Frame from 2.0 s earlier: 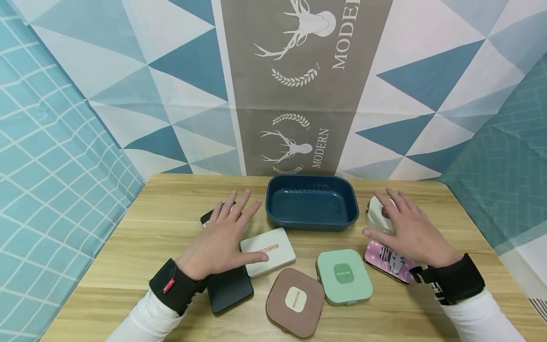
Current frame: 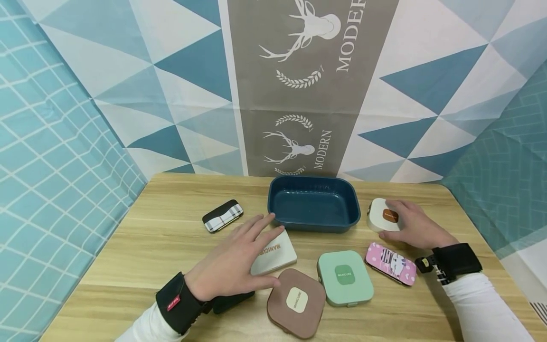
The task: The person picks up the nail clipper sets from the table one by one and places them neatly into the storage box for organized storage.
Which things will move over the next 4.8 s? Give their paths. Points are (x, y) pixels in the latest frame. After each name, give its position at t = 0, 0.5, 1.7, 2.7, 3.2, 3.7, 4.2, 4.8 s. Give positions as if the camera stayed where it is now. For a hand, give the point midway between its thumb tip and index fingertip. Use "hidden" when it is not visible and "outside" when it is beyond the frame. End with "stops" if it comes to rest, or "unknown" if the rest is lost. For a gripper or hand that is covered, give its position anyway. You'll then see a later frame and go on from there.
white square nail clipper case with orange label: (388, 216) (388, 215) (362, 193) (336, 193) (329, 196) (326, 199) (325, 202) (325, 204)
right hand: (380, 220) (382, 219) (356, 197) (330, 195) (323, 198) (319, 201) (318, 204) (318, 206)

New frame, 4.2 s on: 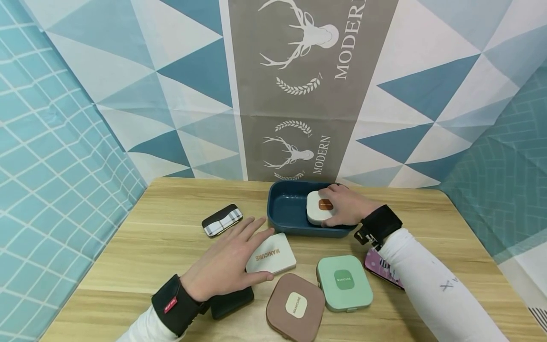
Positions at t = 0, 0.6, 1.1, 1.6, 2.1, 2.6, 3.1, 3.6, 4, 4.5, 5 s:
right hand: (317, 208) (317, 210) (317, 211) (318, 211) (320, 209) (321, 204) (329, 203) (340, 209) (348, 218) (349, 231) (346, 235)

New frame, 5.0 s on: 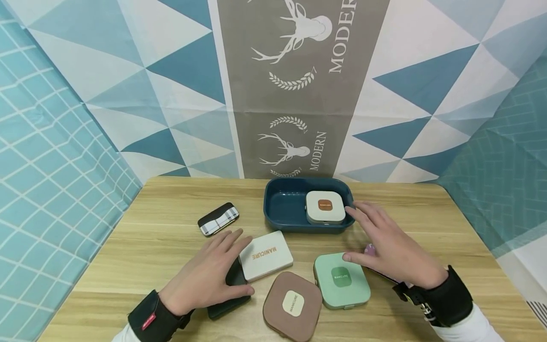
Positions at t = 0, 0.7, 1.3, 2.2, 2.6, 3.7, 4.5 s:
black rectangular nail clipper case: (232, 283) (232, 283) (234, 281) (231, 282) (228, 282) (224, 276) (232, 252)
left hand: (247, 265) (241, 273) (238, 277) (233, 282) (229, 283) (223, 278) (234, 250)

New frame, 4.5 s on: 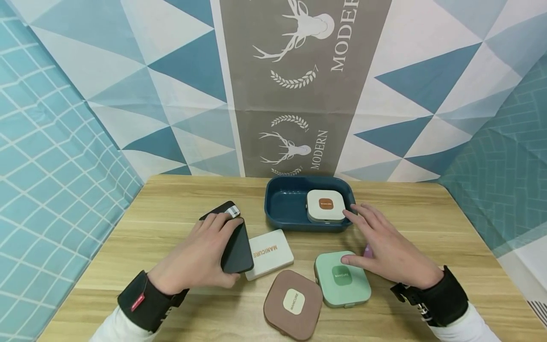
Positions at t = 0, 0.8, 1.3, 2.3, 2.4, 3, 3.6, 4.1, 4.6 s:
black rectangular nail clipper case: (235, 249) (255, 221) (274, 205) (296, 195) (296, 196) (297, 202) (296, 206) stops
left hand: (235, 248) (256, 220) (274, 203) (294, 192) (294, 194) (295, 200) (294, 203) stops

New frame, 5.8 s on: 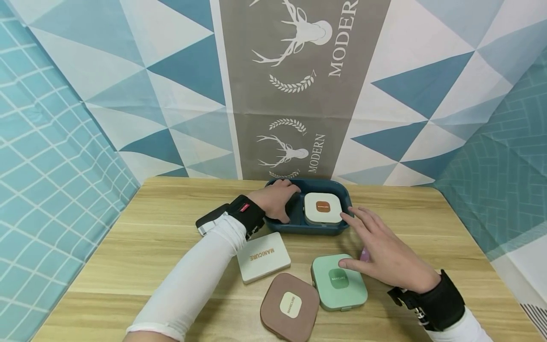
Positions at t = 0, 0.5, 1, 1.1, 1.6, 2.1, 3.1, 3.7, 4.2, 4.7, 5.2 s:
left hand: (291, 206) (289, 199) (284, 202) (282, 204) (273, 212) (262, 227) (250, 255) unknown

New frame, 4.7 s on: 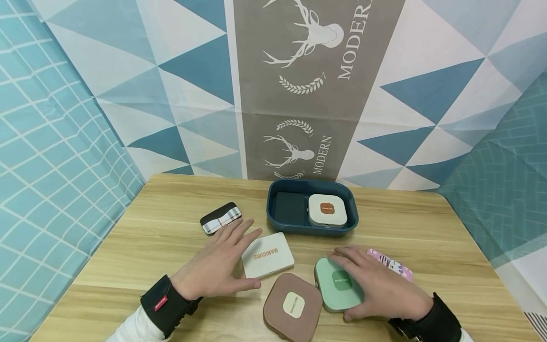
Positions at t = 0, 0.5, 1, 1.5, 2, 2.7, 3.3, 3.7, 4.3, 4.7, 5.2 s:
mint green square nail clipper case: (342, 282) (342, 282) (342, 283) (341, 282) (342, 281) (345, 279) (348, 276) (348, 269) (348, 254) (349, 248) (347, 237)
right hand: (329, 288) (329, 290) (328, 289) (328, 289) (329, 289) (333, 286) (337, 282) (338, 275) (338, 261) (339, 254) (337, 243)

